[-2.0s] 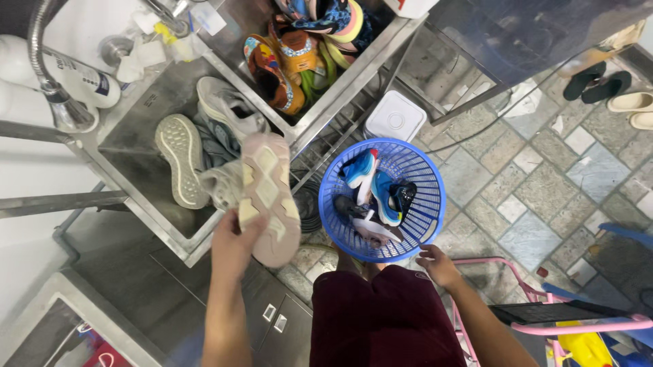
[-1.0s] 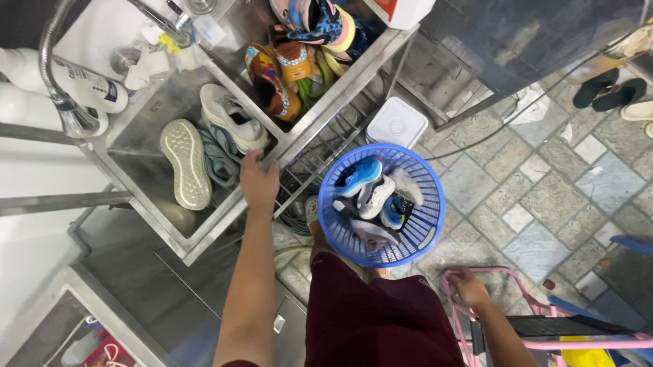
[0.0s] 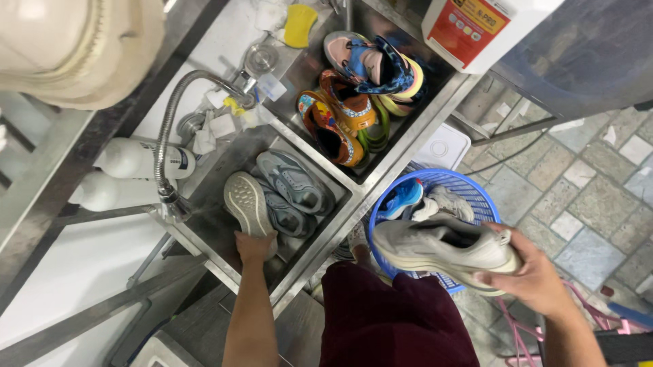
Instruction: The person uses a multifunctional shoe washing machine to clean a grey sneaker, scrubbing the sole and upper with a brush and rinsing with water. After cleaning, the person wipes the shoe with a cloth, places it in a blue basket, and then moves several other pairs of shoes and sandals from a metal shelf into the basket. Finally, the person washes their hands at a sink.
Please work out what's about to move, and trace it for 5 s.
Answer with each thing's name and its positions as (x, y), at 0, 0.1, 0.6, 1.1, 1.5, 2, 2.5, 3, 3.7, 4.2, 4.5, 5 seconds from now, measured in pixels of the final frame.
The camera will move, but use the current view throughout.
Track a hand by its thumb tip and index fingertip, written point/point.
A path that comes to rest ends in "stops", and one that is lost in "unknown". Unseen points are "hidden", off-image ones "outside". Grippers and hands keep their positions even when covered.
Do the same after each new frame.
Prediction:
light grey sneaker with cream sole: (447, 250) (464, 252) (409, 218) (409, 218) (409, 218) (409, 218) (409, 218) (409, 218) (409, 218) hidden hidden hidden
light grey sneaker with cream sole: (250, 209) (249, 212) (314, 226) (464, 251) (434, 219) (434, 219) hidden hidden hidden hidden hidden hidden
pair of grey-blue sneakers with orange stripes: (290, 192) (290, 192) (290, 192) (276, 187) (279, 208) (375, 244) (439, 211) stops
pair of orange patterned shoes: (337, 117) (337, 117) (337, 117) (337, 117) (337, 117) (337, 117) (337, 117) (330, 121) (329, 121) (408, 201) (417, 215) (421, 195)
pink and blue sneaker: (369, 63) (369, 63) (369, 63) (369, 63) (369, 63) (369, 63) (369, 63) (363, 67) (453, 196) (465, 245) (466, 245) (467, 230)
left hand: (276, 230)/(236, 228) (279, 232)/(243, 236) (319, 261)/(303, 244) (306, 201)/(282, 211) (270, 215)/(267, 215) (390, 296)/(378, 271) (448, 232)/(442, 216) (364, 108)/(336, 93) (355, 112)/(343, 104) (472, 249)/(455, 226) (472, 271)/(455, 253) (440, 202)/(436, 195)
right hand: (479, 278)/(486, 228) (495, 276)/(505, 232) (379, 287)/(372, 252) (484, 290)/(483, 263) (470, 291)/(473, 268) (494, 303)/(495, 284) (499, 320)/(503, 306) (406, 115)/(399, 85) (477, 226)/(499, 224) (486, 281)/(501, 282) (486, 277)/(502, 277) (472, 278)/(487, 270)

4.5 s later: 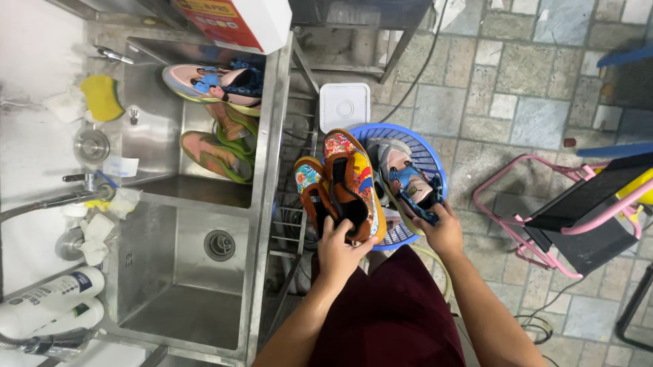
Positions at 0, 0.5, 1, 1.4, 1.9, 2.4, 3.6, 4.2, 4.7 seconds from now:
pair of orange patterned shoes: (343, 190) (346, 164) stops
pink and blue sneaker: (410, 186) (403, 164) stops
pink and blue sneaker: (216, 86) (216, 86) (208, 82) (211, 88) (259, 162) (397, 187) (366, 171) stops
pair of green and pink sneakers: (225, 145) (225, 145) (221, 143) (226, 149) (184, 171) (294, 203) (331, 218) stops
flexible metal faucet with spray head: (15, 216) (15, 216) (15, 216) (15, 216) (15, 216) (15, 216) (15, 216) (39, 274) (66, 278)
left hand: (375, 238)/(353, 229) (315, 191)/(310, 185) (255, 155)/(248, 163) (249, 154)/(243, 162) (172, 175)/(182, 176) (287, 244)/(286, 233) (258, 288)/(254, 282) (121, 274)/(135, 270) (112, 183)/(64, 166)
right hand: (415, 220)/(429, 212) (409, 226)/(419, 210) (238, 107)/(230, 84) (228, 96)/(224, 91) (303, 150)/(302, 140) (408, 199)/(412, 189) (407, 242)/(406, 231) (253, 233)/(246, 223) (233, 228)/(216, 217)

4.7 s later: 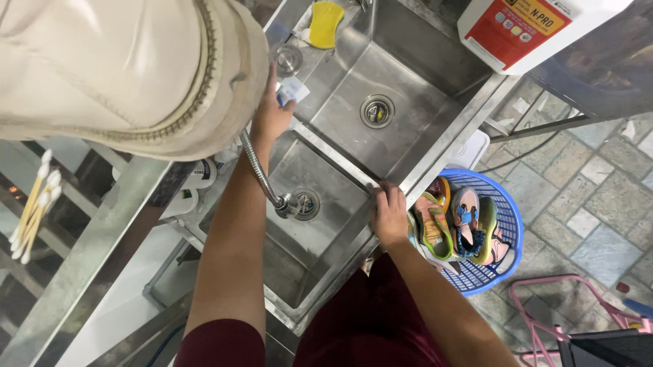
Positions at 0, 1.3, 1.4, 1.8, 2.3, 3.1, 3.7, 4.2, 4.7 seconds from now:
left hand: (297, 104)/(278, 67) (233, 184)/(247, 175) (234, 194)/(247, 185) (258, 210)/(268, 198) (250, 154)/(261, 145) (252, 170)/(260, 158) (277, 190)/(283, 177) (253, 177)/(264, 164) (274, 190)/(281, 181)
right hand: (377, 206)/(375, 188) (263, 206)/(254, 190) (264, 195)/(258, 189) (250, 197)/(261, 203) (268, 244)/(271, 214) (271, 250)/(268, 232) (247, 179)/(250, 168) (262, 200)/(261, 192) (265, 199)/(260, 192)

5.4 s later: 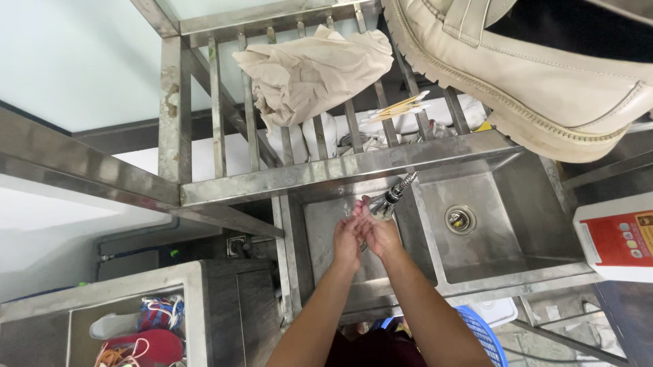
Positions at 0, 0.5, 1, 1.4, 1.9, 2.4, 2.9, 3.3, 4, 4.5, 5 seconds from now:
flexible metal faucet with spray head: (404, 182) (404, 182) (404, 182) (404, 182) (404, 182) (392, 186) (389, 145) (408, 194) (395, 183) (402, 186) (456, 185)
left hand: (355, 219)/(353, 218) (367, 207)/(370, 198) (371, 221)/(374, 214) (340, 216)/(343, 214) (361, 204)/(375, 203) (319, 231)/(317, 227) (293, 277)/(289, 260) (339, 269)/(338, 253) (295, 282)/(292, 268) (298, 280)/(294, 266) (318, 273)/(316, 261)
right hand: (366, 208)/(364, 200) (365, 204)/(367, 197) (371, 198)/(365, 194) (369, 196)/(361, 193) (370, 218)/(370, 204) (363, 213)/(372, 191) (326, 193)/(333, 183) (377, 251)/(375, 238) (362, 200)/(366, 183) (345, 227)/(341, 215) (459, 246)/(452, 234)

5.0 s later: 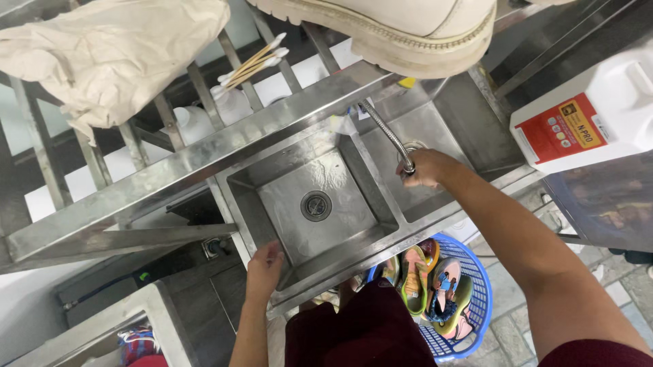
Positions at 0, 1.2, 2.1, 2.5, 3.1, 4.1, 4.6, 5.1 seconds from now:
flexible metal faucet with spray head: (383, 126) (377, 129) (421, 96) (398, 122) (406, 120) (373, 112) (392, 118) (388, 127)
round metal drain stopper: hidden hidden hidden hidden hidden (393, 72) (387, 159) (316, 205)
left hand: (281, 254)/(276, 242) (376, 207)/(375, 195) (307, 218)/(305, 208) (321, 212)/(320, 201) (335, 205)/(333, 196) (369, 90)/(371, 72) (362, 190)/(356, 164) (313, 226)/(300, 207)
right hand: (406, 185)/(399, 175) (425, 172)/(421, 164) (421, 94)/(439, 84) (388, 128)/(392, 133) (417, 158)/(435, 162) (452, 232)/(468, 220) (427, 162)/(442, 141) (391, 177)/(403, 165)

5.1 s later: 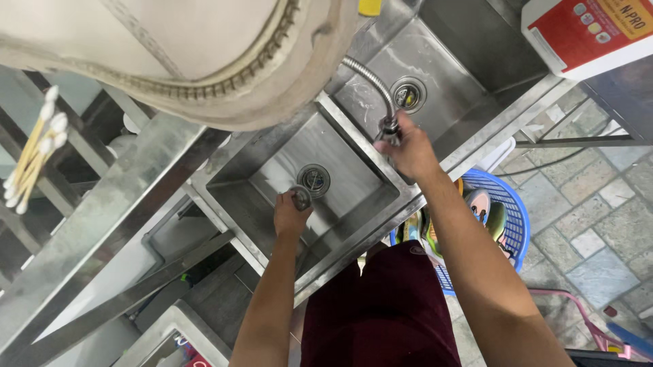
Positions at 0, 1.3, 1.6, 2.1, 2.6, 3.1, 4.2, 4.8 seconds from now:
flexible metal faucet with spray head: (367, 75) (321, 138) (301, 137) (289, 109) (287, 127) (295, 149) stops
round metal drain stopper: (300, 199) (317, 177) (312, 179) stops
round drain stopper with black underside: hidden hidden hidden (234, 95) hidden hidden (370, 156) (409, 131)
left hand: (313, 209)/(294, 193) (320, 189)/(313, 173) (337, 202)/(325, 185) (331, 213)/(326, 197) (316, 212)/(310, 204) (249, 90)/(243, 83) (356, 180)/(350, 179) (411, 195)/(411, 149)
right hand: (376, 146)/(388, 126) (344, 185)/(343, 158) (322, 188)/(318, 163) (314, 194)/(312, 165) (311, 215)/(304, 178) (338, 222)/(344, 183) (374, 176)/(373, 119) (422, 135)/(404, 107)

